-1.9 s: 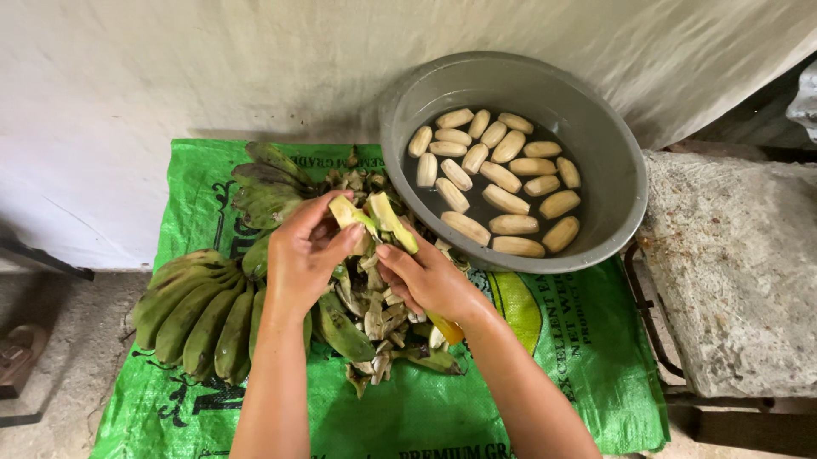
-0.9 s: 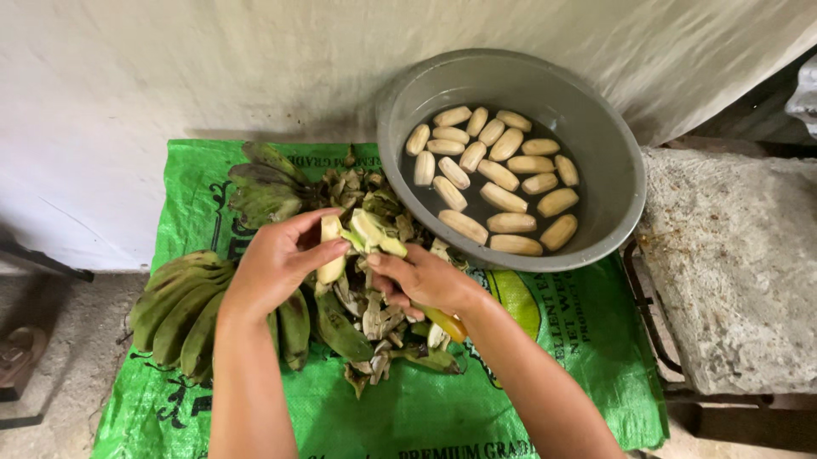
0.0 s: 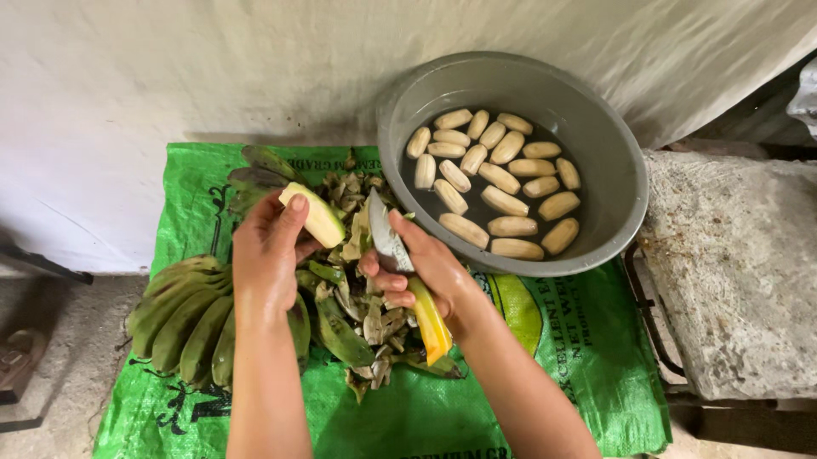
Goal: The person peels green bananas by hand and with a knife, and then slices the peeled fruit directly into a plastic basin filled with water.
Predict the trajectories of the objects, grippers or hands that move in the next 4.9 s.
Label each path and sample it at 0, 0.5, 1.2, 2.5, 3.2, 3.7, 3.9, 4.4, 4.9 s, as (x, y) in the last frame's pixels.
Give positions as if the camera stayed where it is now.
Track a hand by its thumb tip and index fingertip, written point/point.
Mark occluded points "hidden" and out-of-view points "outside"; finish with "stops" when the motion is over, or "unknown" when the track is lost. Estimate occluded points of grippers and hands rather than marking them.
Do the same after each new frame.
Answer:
pale peeled banana: (314, 214) (295, 222) (294, 220) (307, 215) (310, 217) (312, 214) (312, 213) (326, 218) (334, 217)
yellow-handled knife: (410, 277) (395, 261) (348, 274) (367, 282) (382, 287) (372, 288) (372, 286) (389, 294) (399, 285)
left hand: (300, 200)/(302, 192) (275, 202)/(277, 207) (271, 204)/(287, 208) (299, 217)/(281, 208) (293, 215)/(292, 207) (292, 210)/(302, 199) (297, 214)/(302, 203) (316, 220)/(307, 195) (331, 223)/(333, 212)
right hand: (390, 210)/(372, 263) (375, 189)/(349, 237) (329, 269)/(353, 215) (346, 259)/(352, 211) (359, 272)/(359, 224) (354, 274)/(354, 220) (354, 270)/(355, 220) (362, 258)/(361, 213) (365, 256)/(380, 210)

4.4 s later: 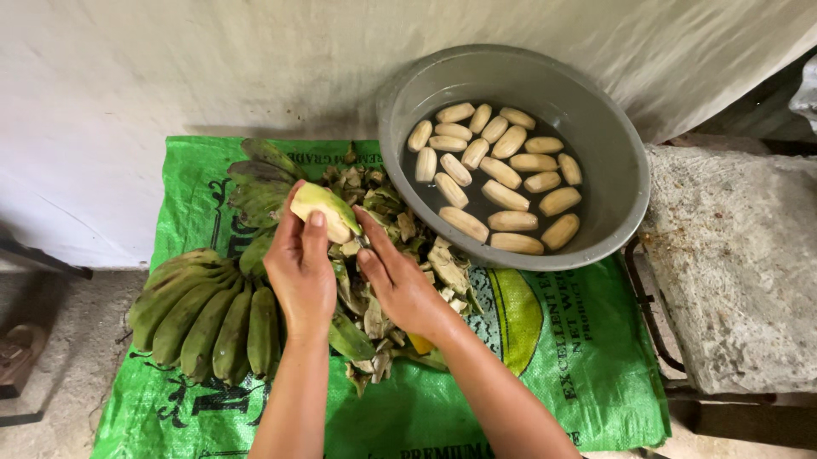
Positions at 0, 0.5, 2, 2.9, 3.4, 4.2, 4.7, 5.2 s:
pale peeled banana: (324, 212) (333, 211) (346, 220) (342, 228) (352, 233) (347, 224) (336, 212) (339, 218)
yellow-handled knife: (388, 288) (398, 279) (403, 285) (404, 287) (405, 288) (421, 276) (403, 292) (411, 290)
left hand: (315, 214)/(305, 189) (330, 217)/(332, 206) (353, 234)/(347, 209) (359, 246)/(339, 214) (367, 252)/(345, 210) (351, 237)/(347, 210) (338, 222)/(328, 200) (345, 232)/(334, 198)
right hand: (361, 252)/(360, 207) (364, 250)/(380, 204) (367, 241)/(375, 206) (372, 253)/(373, 211) (366, 251)/(359, 207) (391, 217)/(375, 212) (364, 236)/(368, 203) (371, 237)/(374, 215)

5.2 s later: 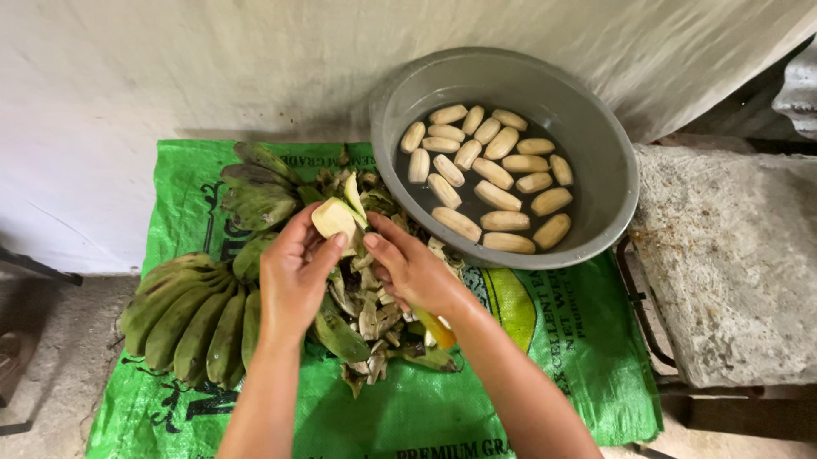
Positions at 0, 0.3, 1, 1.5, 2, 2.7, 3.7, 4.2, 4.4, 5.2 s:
pale peeled banana: (334, 222) (337, 227) (324, 210) (323, 219) (330, 224) (325, 219) (319, 219) (329, 224) (342, 225) (350, 242)
yellow-handled knife: (406, 292) (414, 291) (382, 290) (389, 292) (408, 301) (388, 290) (405, 309) (406, 307) (394, 287) (412, 295)
left hand: (340, 235)/(330, 202) (336, 240)/(336, 206) (316, 210)/(311, 207) (314, 218)/(313, 208) (318, 223)/(327, 208) (309, 220)/(319, 207) (309, 221)/(301, 197) (323, 230)/(317, 204) (339, 238)/(329, 208) (343, 250)/(342, 215)
right hand: (366, 240)/(369, 218) (376, 243)/(368, 223) (350, 256)/(378, 210) (356, 254)/(364, 217) (373, 250)/(366, 228) (357, 257)/(361, 208) (380, 251)/(385, 224) (387, 248)/(391, 213) (366, 255)/(385, 198) (372, 247)/(379, 217)

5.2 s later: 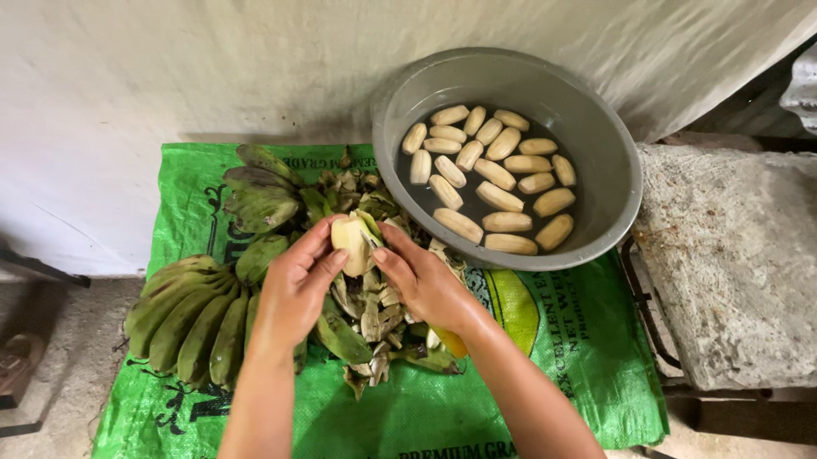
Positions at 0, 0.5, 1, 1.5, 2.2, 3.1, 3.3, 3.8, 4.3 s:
pale peeled banana: (350, 244) (347, 261) (335, 237) (347, 251) (345, 251) (334, 237) (335, 239) (339, 238) (347, 245)
yellow-handled knife: (412, 296) (424, 299) (393, 297) (404, 281) (390, 294) (376, 308) (377, 308) (379, 305) (390, 305)
left hand: (343, 251)/(342, 217) (333, 262)/(345, 227) (312, 234)/(334, 210) (324, 244)/(346, 226) (325, 243)/(348, 225) (314, 232)/(329, 214) (318, 233)/(332, 214) (324, 237)/(328, 220) (328, 245)/(333, 224)
right hand: (371, 248)/(379, 218) (389, 254)/(370, 240) (367, 284)/(377, 233) (372, 255)/(376, 206) (360, 278)/(370, 214) (346, 298)/(349, 243) (349, 296)/(353, 245) (352, 293)/(360, 243) (356, 289)/(364, 242)

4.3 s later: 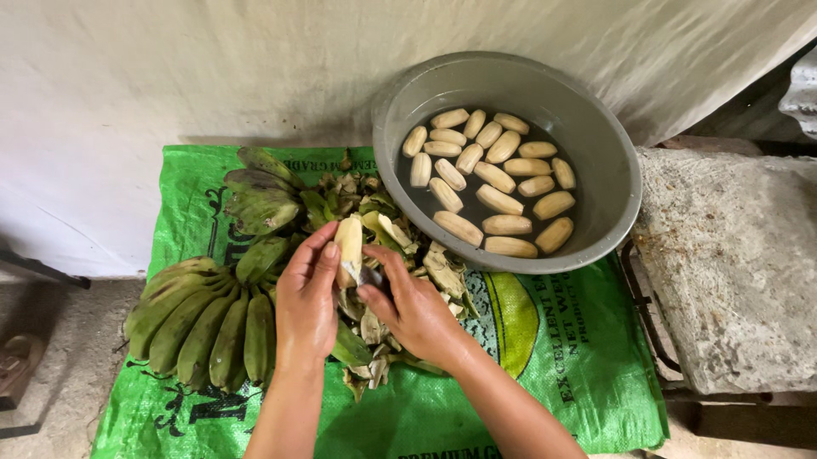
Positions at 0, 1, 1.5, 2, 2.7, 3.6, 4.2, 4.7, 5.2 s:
pale peeled banana: (349, 247) (373, 267) (359, 266) (350, 260) (364, 262) (359, 251) (353, 250) (356, 253) (360, 262)
yellow-handled knife: (392, 307) (419, 301) (414, 300) (419, 311) stops
left hand: (330, 247)/(335, 226) (371, 275)/(369, 247) (366, 276)/(354, 246) (358, 266)/(339, 229) (377, 284)/(369, 252) (348, 266)/(350, 234) (363, 268)/(341, 234) (355, 264)/(362, 241) (365, 274)/(365, 248)
right hand: (358, 292)/(367, 244) (401, 254)/(382, 227) (382, 272)/(379, 230) (400, 258)/(386, 233) (393, 266)/(381, 235) (383, 283)/(384, 237) (412, 255)/(383, 251) (389, 281)/(381, 244) (393, 279)/(383, 243)

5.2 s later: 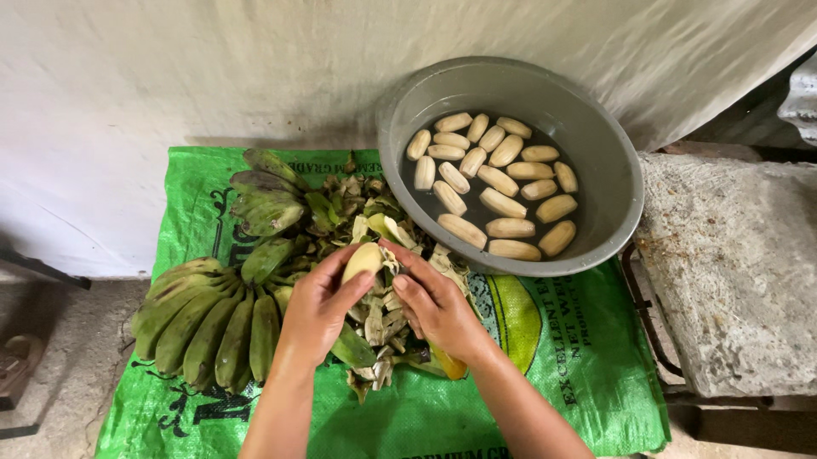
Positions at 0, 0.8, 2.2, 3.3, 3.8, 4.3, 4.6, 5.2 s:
pale peeled banana: (363, 264) (360, 268) (376, 199) (461, 210) stops
yellow-handled knife: (421, 319) (423, 326) (431, 319) (446, 308) (439, 317) (425, 301) (428, 295) (403, 282)
green unpeeled banana: (264, 261) (264, 261) (264, 261) hidden (269, 245) (329, 239) (344, 237) (355, 244)
left hand: (368, 276)/(367, 250) (348, 263)/(365, 258) (383, 220)/(361, 181) (310, 266)/(312, 256) (272, 266)/(252, 253) (349, 269)/(319, 247) (363, 267)/(335, 233) (361, 272)/(348, 230)
right hand: (396, 282)/(385, 246) (402, 276)/(389, 251) (400, 305)/(411, 270) (423, 310)/(428, 266) (412, 315)/(421, 285) (401, 288)/(405, 267) (405, 271)/(406, 252) (370, 287)/(388, 233)

